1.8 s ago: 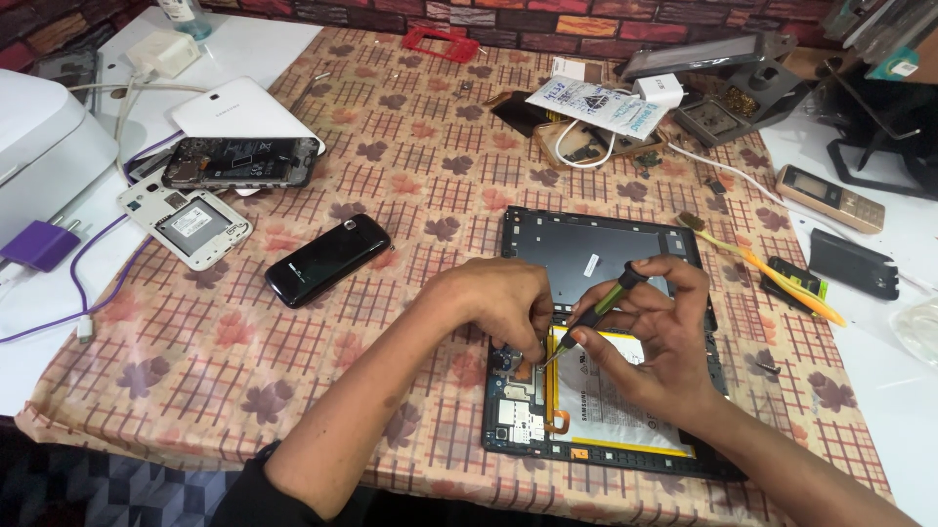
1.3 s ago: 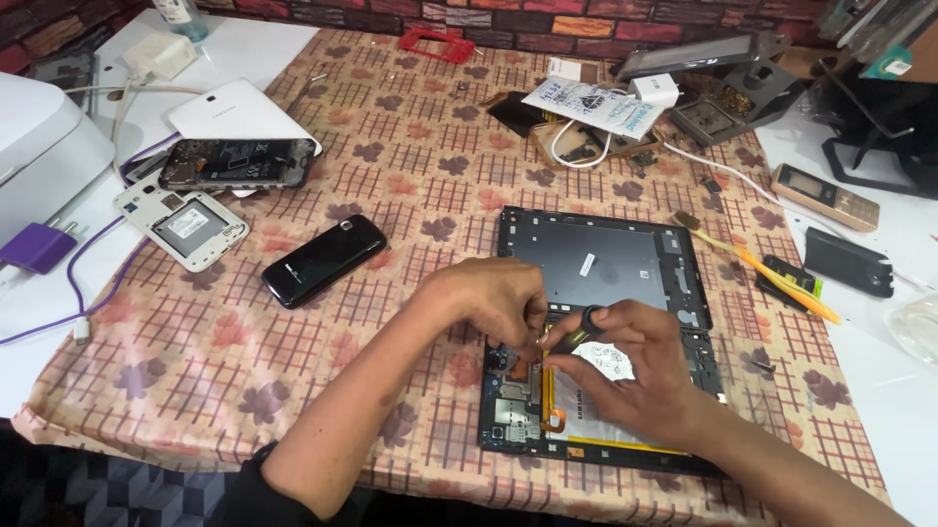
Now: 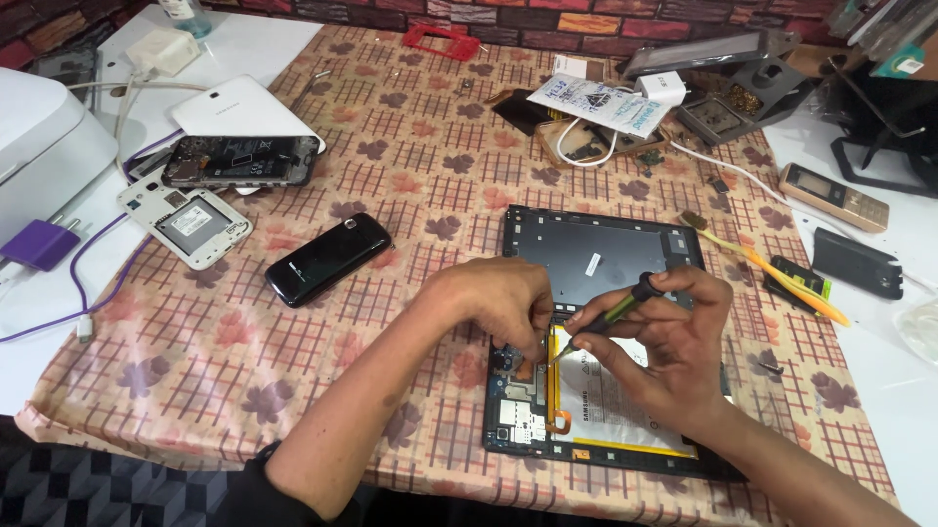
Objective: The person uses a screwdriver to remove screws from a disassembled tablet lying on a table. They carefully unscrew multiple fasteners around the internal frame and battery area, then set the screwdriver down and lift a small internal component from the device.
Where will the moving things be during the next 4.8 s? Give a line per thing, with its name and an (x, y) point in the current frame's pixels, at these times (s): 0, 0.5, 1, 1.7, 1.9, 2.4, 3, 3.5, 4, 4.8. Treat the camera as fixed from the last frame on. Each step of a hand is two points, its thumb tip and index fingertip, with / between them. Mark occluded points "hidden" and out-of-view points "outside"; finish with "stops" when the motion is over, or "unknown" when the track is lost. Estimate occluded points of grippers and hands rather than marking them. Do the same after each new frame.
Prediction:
black and green precision screwdriver: (608, 315) (601, 322) (600, 322) (586, 350) (580, 353) (588, 343) (587, 344) (584, 335) (595, 324) (641, 255)
right hand: (591, 339)/(652, 285) (585, 347)/(642, 296) (582, 349)/(637, 299) (568, 358)/(619, 323) (574, 377)/(602, 343) (575, 364)/(623, 322) (571, 355)/(614, 320) (581, 370)/(614, 333) (573, 350)/(626, 296) (629, 281)/(690, 230)

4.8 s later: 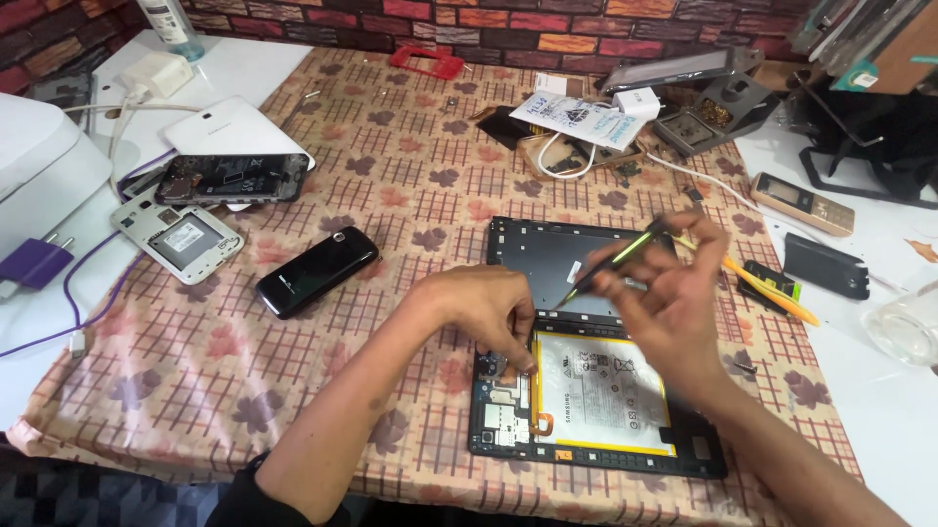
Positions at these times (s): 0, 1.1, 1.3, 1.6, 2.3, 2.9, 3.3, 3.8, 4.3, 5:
black and green precision screwdriver: (616, 259) (605, 258) (605, 258) (583, 312) (552, 349) (546, 390) (531, 406) (539, 397) (547, 388) (553, 398)
left hand: (525, 376)/(509, 354) (498, 374)/(497, 347) (498, 375)/(498, 348) (496, 402)/(498, 363) (496, 423)/(517, 354) (500, 413)/(515, 363) (496, 412)/(513, 362) (498, 409)/(511, 373) (497, 418)/(505, 385) (497, 419)/(504, 386)
right hand: (605, 284)/(660, 234) (598, 275)/(649, 232) (600, 272)/(655, 228) (578, 328)/(617, 255) (547, 379)/(579, 303) (551, 419)/(573, 366) (525, 447)/(553, 395) (546, 434)/(572, 376) (543, 430)/(569, 386) (541, 432)/(582, 380)

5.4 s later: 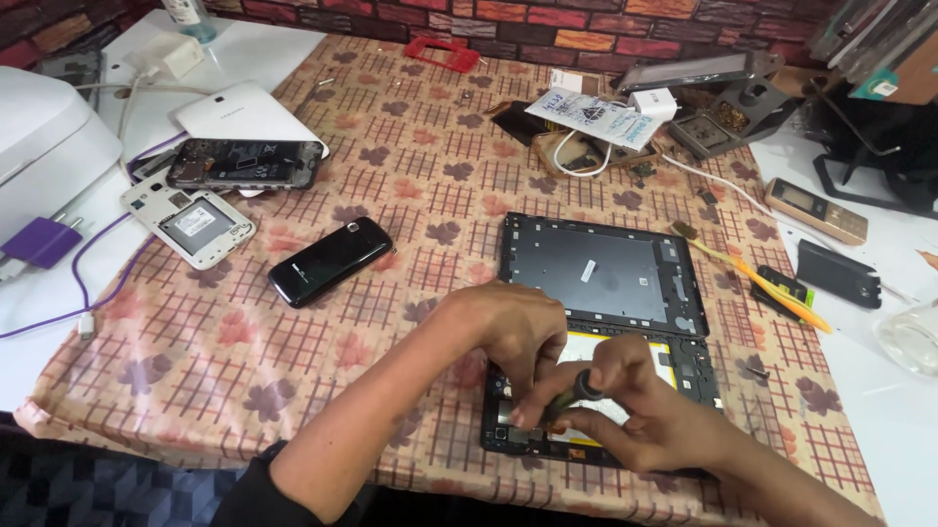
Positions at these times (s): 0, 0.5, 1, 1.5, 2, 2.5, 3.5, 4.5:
black and green precision screwdriver: (569, 397) (635, 263) (622, 248) (619, 248) (621, 248) (588, 334) (570, 349) (565, 404)
left hand: (513, 412)/(523, 377) (514, 417)/(518, 380) (511, 432)/(503, 381) (510, 431)/(507, 375) (509, 432)/(500, 386) (509, 416)/(515, 378) (509, 424)/(524, 383) (512, 423)/(509, 377)
right hand: (565, 426)/(594, 385) (621, 292)/(686, 229) (614, 262)/(677, 226) (611, 261)/(672, 227) (618, 260)/(680, 227) (588, 359)/(610, 273) (568, 385)/(584, 297) (565, 443)/(581, 384)

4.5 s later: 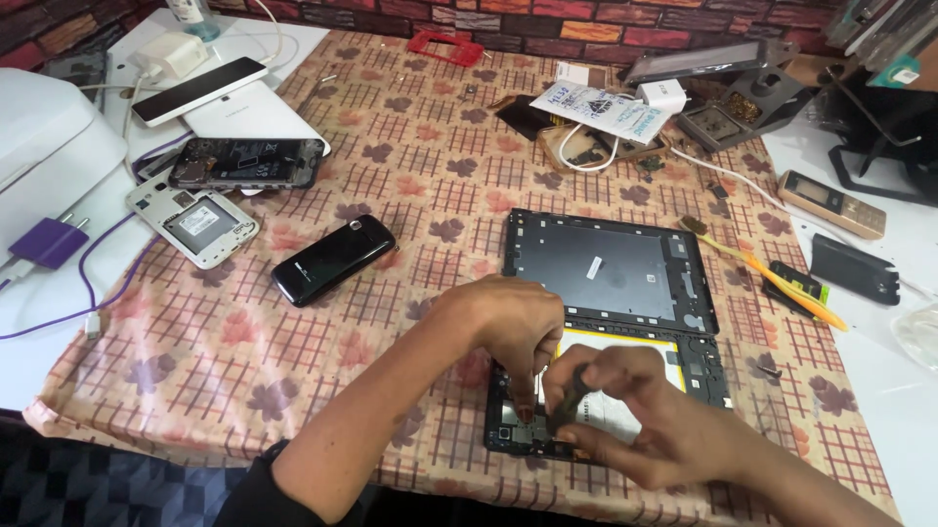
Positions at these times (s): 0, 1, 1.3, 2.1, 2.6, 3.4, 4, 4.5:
black and green precision screwdriver: (569, 401) (565, 433) (574, 417) (596, 415) (597, 435) (586, 418) (684, 251) (665, 244)
left hand: (515, 420)/(513, 374) (512, 409)/(514, 371) (512, 409)/(517, 373) (518, 419)/(515, 375) (516, 417)/(514, 376) (514, 425)/(536, 383) (515, 427)/(523, 376) (514, 427)/(522, 376)
right hand: (569, 440)/(584, 381) (580, 463)/(600, 428) (588, 459)/(608, 419) (591, 444)/(619, 393) (590, 456)/(620, 419) (565, 452)/(615, 391) (683, 277)/(703, 195) (653, 274)/(686, 200)

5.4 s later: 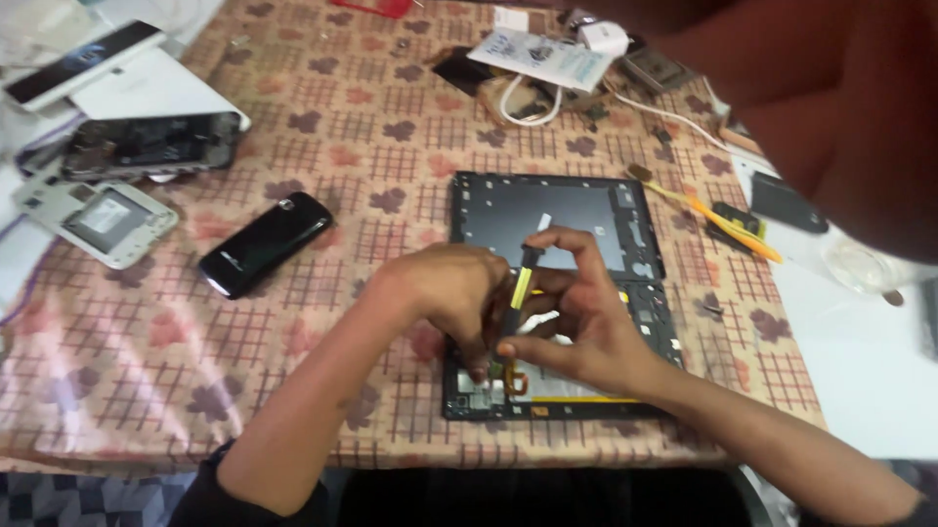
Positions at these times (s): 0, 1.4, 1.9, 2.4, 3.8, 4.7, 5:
black and green precision screwdriver: (516, 303) (524, 343) (523, 349) (523, 355) (528, 359) stops
left hand: (473, 376)/(476, 329) (483, 398)/(488, 357) (484, 403)/(492, 352) (486, 383)/(499, 344) (486, 386)/(502, 350) (486, 387)/(499, 358) (484, 388)/(497, 362)
right hand: (510, 348)/(529, 242) (518, 384)/(542, 286) (518, 388)/(544, 291) (516, 393)/(541, 297) (522, 401)/(546, 305) (524, 399)/(556, 314) (523, 408)/(549, 327)

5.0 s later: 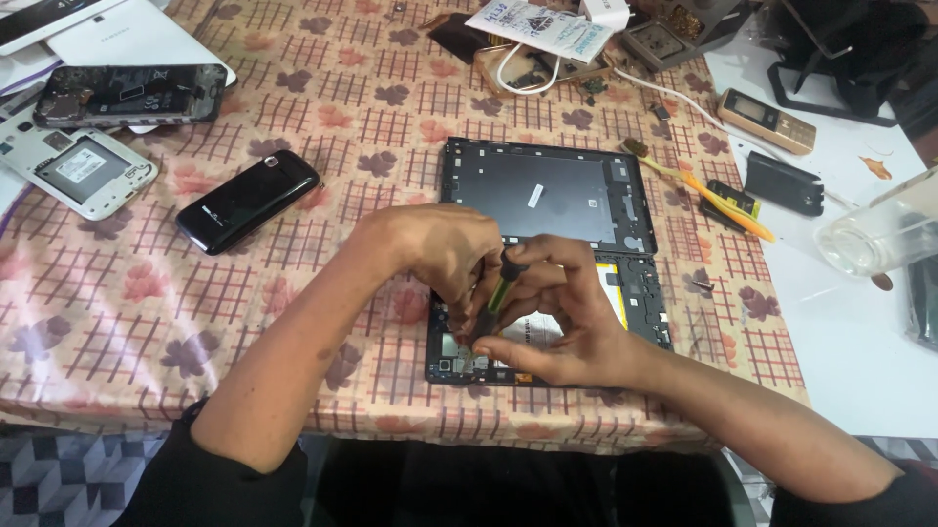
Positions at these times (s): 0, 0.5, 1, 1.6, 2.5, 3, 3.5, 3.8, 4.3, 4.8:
black and green precision screwdriver: (494, 300) (483, 348) (499, 366) (501, 368) (481, 365) (489, 341) (494, 349) (493, 316) (683, 111) (708, 140)
left hand: (452, 331)/(466, 306) (454, 328)/(470, 300) (450, 340)/(465, 300) (449, 342)/(464, 301) (449, 338)/(465, 302) (452, 330)/(463, 300) (450, 336)/(466, 302) (452, 313)/(469, 291) (488, 204)/(485, 174) (498, 159)/(490, 144)
right hand: (489, 345)/(514, 258) (490, 381)/(503, 337) (474, 399)/(510, 340) (481, 400)/(513, 342) (490, 393)/(514, 357) (494, 374)/(519, 329) (474, 391)/(504, 326) (488, 352)/(520, 283) (660, 139)/(732, 46) (691, 165)/(752, 95)

